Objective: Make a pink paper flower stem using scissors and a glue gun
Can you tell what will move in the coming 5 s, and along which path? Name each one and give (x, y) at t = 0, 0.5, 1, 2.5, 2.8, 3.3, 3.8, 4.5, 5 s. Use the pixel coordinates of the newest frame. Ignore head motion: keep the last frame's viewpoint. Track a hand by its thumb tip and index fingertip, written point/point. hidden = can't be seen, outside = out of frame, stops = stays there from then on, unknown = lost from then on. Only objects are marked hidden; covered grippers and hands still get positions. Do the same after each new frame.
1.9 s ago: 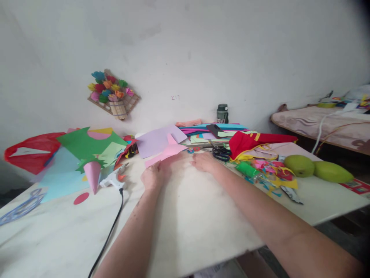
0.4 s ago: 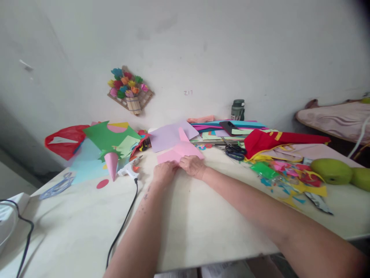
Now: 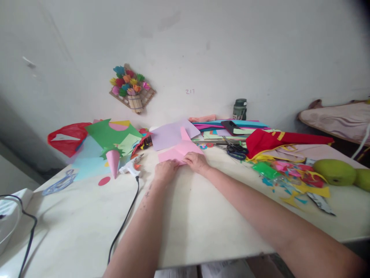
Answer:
white hot glue gun: (131, 167) (131, 167) (131, 167) (131, 165) (126, 165) (127, 166) (124, 165) (123, 169) (123, 169)
left hand: (179, 165)/(179, 163) (180, 166)/(179, 164) (180, 166)/(182, 163) (142, 173)/(145, 165) (131, 177)/(135, 165) (119, 182)/(130, 167) (142, 158)/(140, 156) (184, 167)/(186, 161) (186, 166)/(188, 164)
right hand: (183, 160)/(184, 161) (183, 159)/(184, 162) (182, 164)/(183, 164) (189, 156)/(190, 153) (191, 153)/(191, 156) (191, 156)/(190, 159) (192, 157)/(189, 155) (202, 158)/(197, 157) (199, 161)/(193, 160)

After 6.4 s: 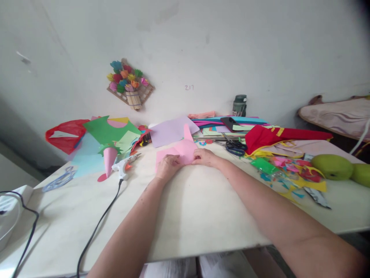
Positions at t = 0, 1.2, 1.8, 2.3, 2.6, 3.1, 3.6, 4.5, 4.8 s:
left hand: (182, 165)/(181, 163) (186, 162)/(185, 155) (187, 161)/(183, 154) (191, 162)/(183, 153) (191, 162)/(183, 153) (190, 161)/(183, 154) (195, 161)/(184, 152) (196, 161)/(185, 152) (181, 158)/(180, 154)
right hand: (192, 163)/(194, 162) (198, 163)/(198, 162) (198, 163)/(200, 163) (201, 163)/(202, 163) (204, 162)/(205, 162) (203, 163)/(206, 162) (202, 164)/(209, 159) (193, 153)/(195, 155) (190, 161)/(191, 161)

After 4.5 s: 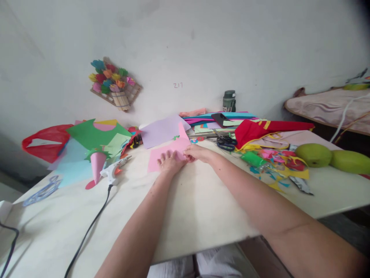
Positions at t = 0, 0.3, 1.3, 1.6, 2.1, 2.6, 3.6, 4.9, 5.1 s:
left hand: (187, 160)/(177, 152) (172, 158)/(172, 154) (170, 169)/(170, 162) (172, 167)/(172, 166) (170, 167)/(170, 167) (171, 167)/(168, 167) (162, 169)/(161, 165) (156, 171)/(154, 170) (156, 172)/(153, 172)
right hand: (183, 152)/(186, 154) (181, 160)/(183, 160) (181, 164)/(187, 163) (183, 165)/(185, 163) (178, 166)/(182, 165) (178, 165)/(181, 164) (177, 166)/(182, 163) (167, 167)/(170, 166) (166, 167)/(170, 166)

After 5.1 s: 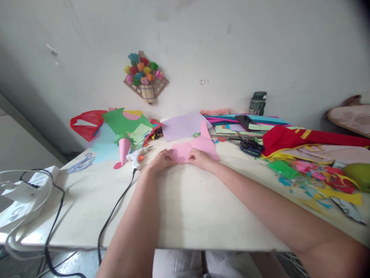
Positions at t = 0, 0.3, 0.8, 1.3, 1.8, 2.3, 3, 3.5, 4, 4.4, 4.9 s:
left hand: (177, 164)/(173, 163) (176, 164)/(173, 163) (176, 164)/(171, 160) (171, 157)/(169, 149) (185, 163)/(178, 148) (180, 163)/(172, 150) (185, 154)/(185, 150) (188, 157)/(187, 157) (191, 160)/(189, 156) (191, 160)/(189, 154) (190, 161)/(185, 149)
right hand: (186, 161)/(189, 161) (186, 162)/(190, 162) (187, 162)/(187, 160) (187, 162)/(186, 161) (186, 162)/(186, 160) (186, 162)/(186, 160) (184, 163)/(185, 160) (193, 159)/(194, 160) (191, 160)/(193, 150) (191, 161)/(194, 147) (191, 162)/(195, 145)

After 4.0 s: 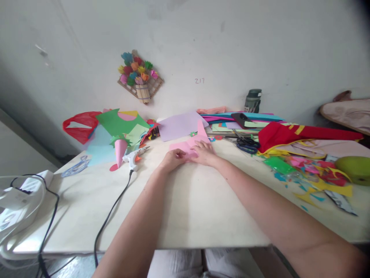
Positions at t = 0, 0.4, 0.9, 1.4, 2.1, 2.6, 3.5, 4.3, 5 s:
left hand: (187, 160)/(186, 155) (187, 159)/(186, 153) (187, 160)/(182, 148) (179, 161)/(173, 151) (189, 161)/(180, 148) (190, 160)/(182, 148) stops

